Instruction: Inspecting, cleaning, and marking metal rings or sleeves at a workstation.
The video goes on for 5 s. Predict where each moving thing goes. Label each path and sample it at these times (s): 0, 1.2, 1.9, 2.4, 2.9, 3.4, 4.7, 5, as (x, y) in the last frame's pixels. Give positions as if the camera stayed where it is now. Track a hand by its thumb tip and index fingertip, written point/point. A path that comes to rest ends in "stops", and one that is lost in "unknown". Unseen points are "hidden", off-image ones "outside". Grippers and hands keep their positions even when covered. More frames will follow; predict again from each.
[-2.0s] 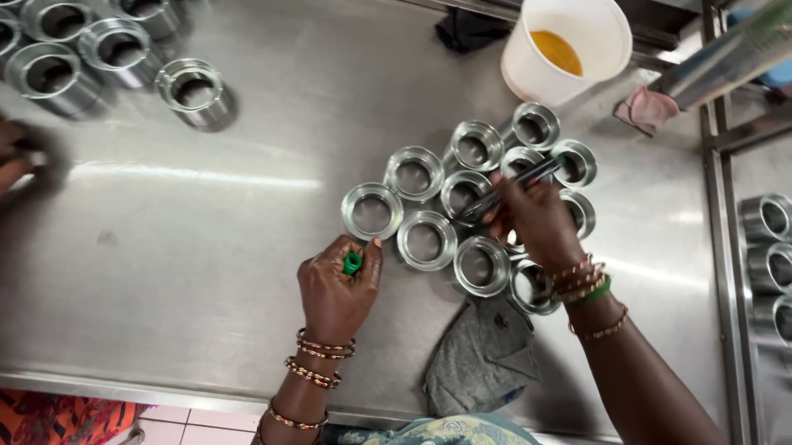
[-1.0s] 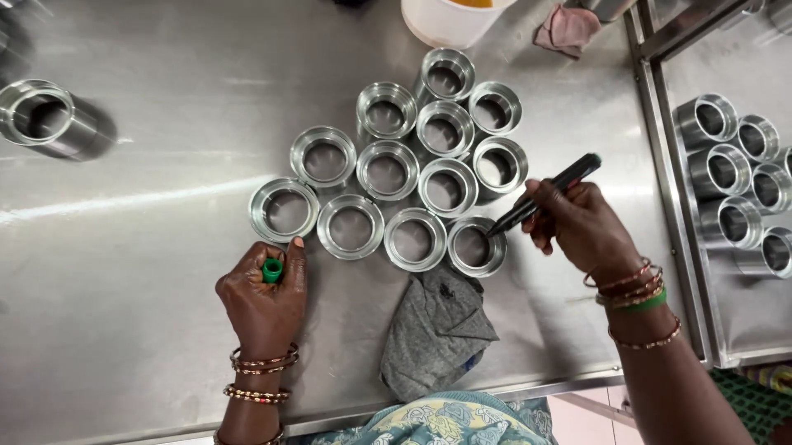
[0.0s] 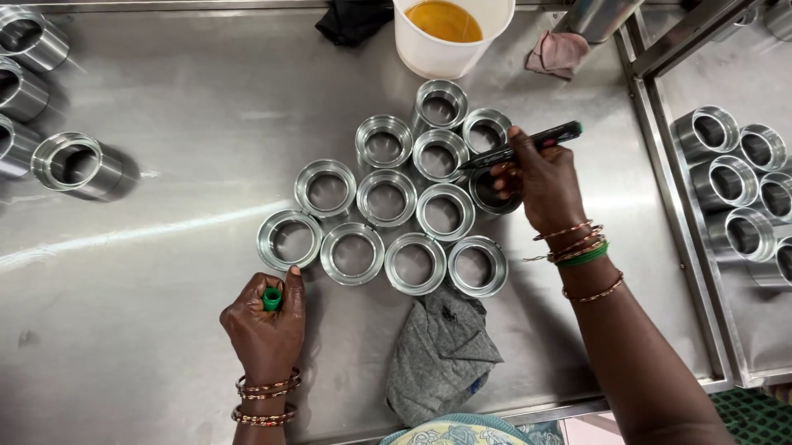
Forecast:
black marker pen: (520, 148) (550, 163) (587, 138) (567, 99) (540, 73) (484, 86) (363, 245) (364, 261)
green marker cap: (271, 298) (281, 297) (284, 298) (295, 299) (295, 294) (300, 293) hidden hidden
left hand: (295, 269)/(285, 304) (303, 270)/(294, 300) (304, 274)/(297, 298) (312, 275)/(308, 297) (312, 271)/(307, 293) (317, 270)/(308, 292) (277, 283)/(310, 301) (273, 292)/(316, 302)
right hand: (519, 130)/(510, 151) (550, 149)/(538, 169) (586, 121)/(572, 137) (567, 82)/(554, 99) (534, 55)/(529, 69) (479, 68)/(478, 89) (340, 254)/(350, 269) (341, 263)/(345, 251)

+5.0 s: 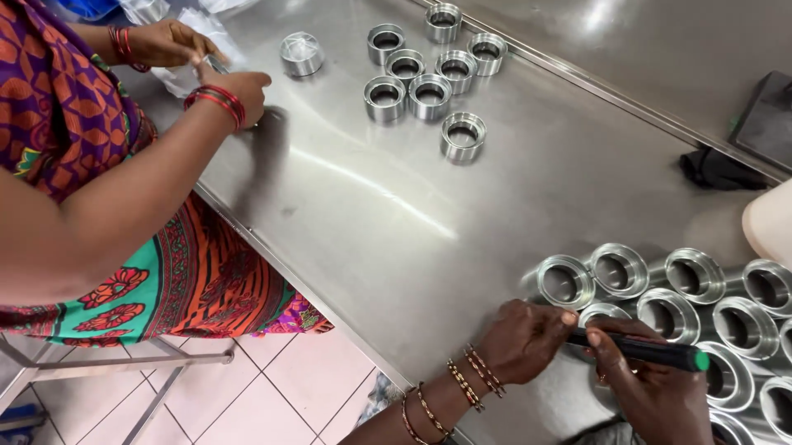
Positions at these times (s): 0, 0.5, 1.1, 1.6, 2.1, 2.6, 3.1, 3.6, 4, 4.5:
black marker pen: (637, 349) (619, 342) (604, 397) outside outside outside (601, 378) (476, 245) (442, 165) (442, 179)
steel sleeve: (564, 282) (564, 282) (564, 282) (564, 282) (564, 282) (540, 275) (411, 214) (330, 176) (297, 163) (289, 160)
steel sleeve: (604, 319) (604, 319) (604, 319) (604, 319) (604, 319) (566, 328) (426, 264) (320, 226) (315, 228) (302, 211)
steel sleeve: (646, 387) (646, 387) (646, 387) (646, 387) (646, 387) (605, 382) (474, 295) (367, 205) (341, 183) (334, 173)
steel sleeve: (707, 443) (707, 443) (707, 443) (707, 443) (707, 443) (660, 415) (548, 299) (468, 216) (439, 174) (450, 153)
steel sleeve: (618, 269) (618, 269) (618, 269) (618, 269) (618, 269) (580, 247) (469, 183) (374, 122) (339, 100) (329, 95)
steel sleeve: (667, 316) (667, 316) (667, 316) (667, 316) (667, 316) (609, 297) (460, 224) (375, 161) (336, 136) (321, 129)
steel sleeve: (723, 376) (723, 376) (723, 376) (723, 376) (723, 376) (655, 347) (503, 255) (412, 188) (378, 151) (365, 139)
steel sleeve: (787, 409) (787, 409) (787, 409) (787, 409) (787, 409) (715, 381) (556, 247) (453, 167) (419, 132) (409, 126)
steel sleeve: (693, 276) (693, 276) (693, 276) (693, 276) (693, 276) (632, 242) (513, 165) (418, 102) (392, 75) (386, 69)
steel sleeve: (745, 329) (745, 329) (745, 329) (745, 329) (745, 329) (662, 292) (512, 209) (417, 139) (382, 109) (374, 102)
steel sleeve: outside outside outside outside outside (718, 302) (553, 192) (455, 123) (426, 97) (418, 91)
steel sleeve: (768, 287) (768, 287) (768, 287) (768, 287) (768, 287) (697, 250) (552, 152) (463, 89) (447, 70) (432, 61)
steel sleeve: (463, 136) (463, 136) (463, 136) (463, 136) (463, 136) (463, 136) (463, 136) (378, 87) (350, 66) (346, 65)
left hand: (574, 312)/(557, 341) (569, 313)/(560, 339) (580, 359)/(537, 371) (573, 400)/(522, 413) outside outside (553, 385)/(543, 365) (442, 256)/(435, 251) (422, 191)/(416, 189) (423, 193)/(421, 173)
right hand: (602, 332)/(598, 325) (587, 335)/(580, 336) outside outside/(606, 437) outside (771, 259)/(722, 247) (583, 140)/(570, 144) (483, 74)/(491, 75) (467, 49)/(482, 52) (580, 221)/(557, 215)

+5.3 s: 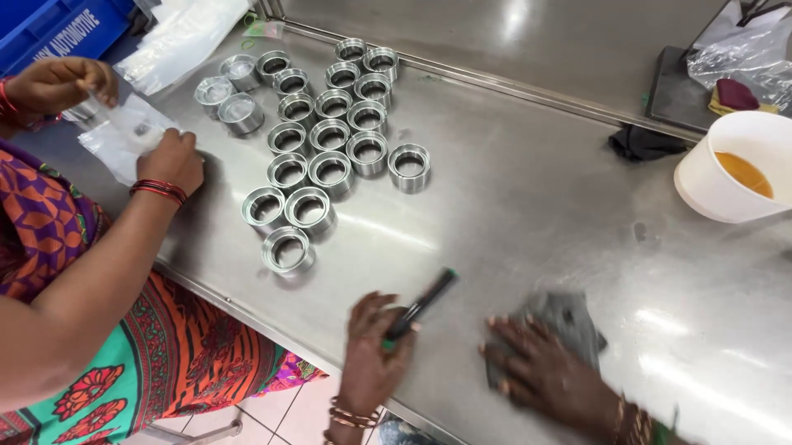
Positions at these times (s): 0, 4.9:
black marker pen: (421, 305) (606, 270)
grey cloth: (551, 336) (530, 295)
left hand: (417, 330)/(408, 316) (583, 296)/(569, 284)

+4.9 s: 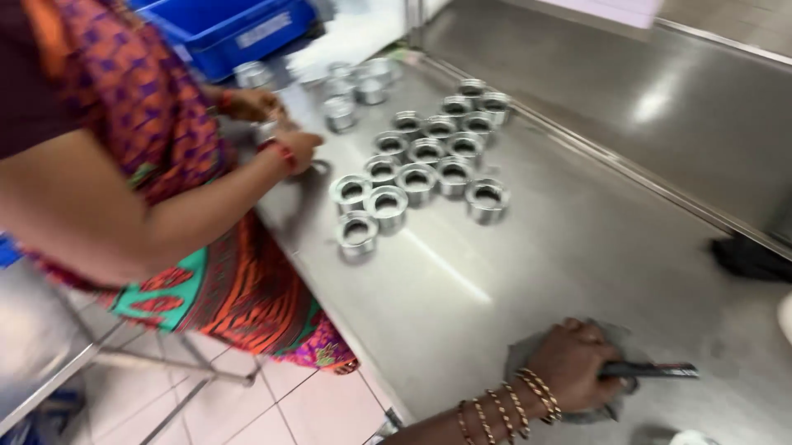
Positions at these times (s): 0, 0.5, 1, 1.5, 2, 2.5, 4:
black marker pen: (650, 370) (651, 372) (621, 364) (566, 354) (543, 344) (546, 338) (591, 345)
green marker cap: hidden hidden (575, 365) (522, 355) (500, 346) (503, 343) (545, 354)
grey cloth: (563, 368) (566, 370) (560, 350) (537, 352) (524, 342) (524, 335) (541, 367)
steel sleeve: hidden hidden hidden outside (635, 369) stops
steel sleeve: hidden hidden hidden outside (659, 441) stops
left hand: (617, 387)/(606, 370) (624, 394)/(615, 375) (604, 375)/(594, 355) (549, 370)/(545, 351) (525, 357)/(523, 341) (530, 351)/(525, 333) (577, 362)/(561, 349)

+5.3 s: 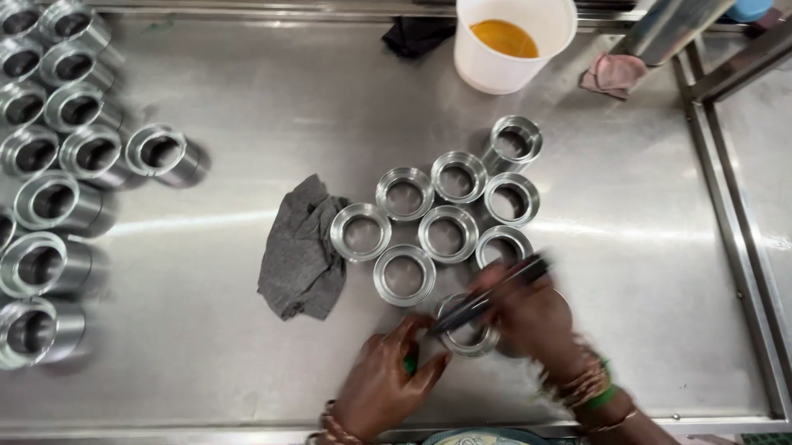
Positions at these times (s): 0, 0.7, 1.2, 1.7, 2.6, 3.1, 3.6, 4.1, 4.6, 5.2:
black marker pen: (488, 297) (418, 284) (426, 280) (465, 248) (507, 216) (520, 213) (574, 272) (524, 380) (518, 389) (579, 431)
green marker cap: (410, 365) (300, 218) (306, 217) (306, 218) (297, 216) (301, 219) (300, 219) (300, 219) (296, 215) (293, 215)
left hand: (440, 361)/(436, 341) (324, 195)/(314, 199) (329, 194)/(318, 198) (330, 195)/(318, 201) (321, 192)/(311, 199) (326, 195)/(316, 203) (327, 196)/(316, 202) (329, 195)/(316, 203) (324, 192)/(314, 200) (323, 190)/(312, 198)
right hand: (496, 289)/(492, 280) (416, 302)/(401, 271) (430, 299)/(410, 273) (468, 265)/(445, 238) (509, 233)/(490, 206) (522, 229)/(504, 206) (564, 291)/(553, 262) (511, 365)/(499, 336) (519, 388)/(505, 358) (559, 438)/(548, 410)

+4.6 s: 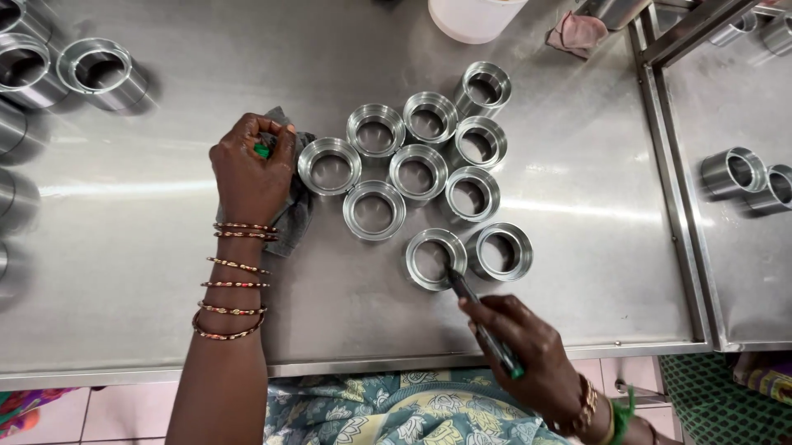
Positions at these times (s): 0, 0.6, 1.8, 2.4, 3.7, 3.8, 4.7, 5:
black marker pen: (483, 321) (535, 360) (527, 133) (446, 166) (324, 158) (322, 157) (319, 136) (351, 163)
green marker cap: (261, 150) (258, 151) (263, 154) (281, 161) hidden hidden hidden hidden
steel sleeve: (734, 172) (734, 172) (734, 172) (734, 172) (747, 171) (744, 173) (573, 173) (560, 153)
steel sleeve: (772, 188) (772, 188) (772, 188) hidden outside outside (635, 168) (625, 154)
steel sleeve: hidden hidden (757, 208) (757, 208) (753, 220) (744, 225) (603, 228) (580, 205)
left hand: (292, 127)/(281, 135) (290, 126)/(279, 134) (293, 135)/(283, 142) (246, 121)/(292, 101) (298, 139)/(300, 158) (296, 138)/(297, 158) (281, 129)/(289, 146) (306, 158)/(340, 170)
right hand: (483, 322)/(471, 292) (517, 369)/(508, 342) (519, 148)/(518, 118) (447, 169)/(426, 147) (764, 224)/(752, 167) (758, 223)/(743, 164) (583, 208)/(571, 188) (532, 216)/(528, 169)

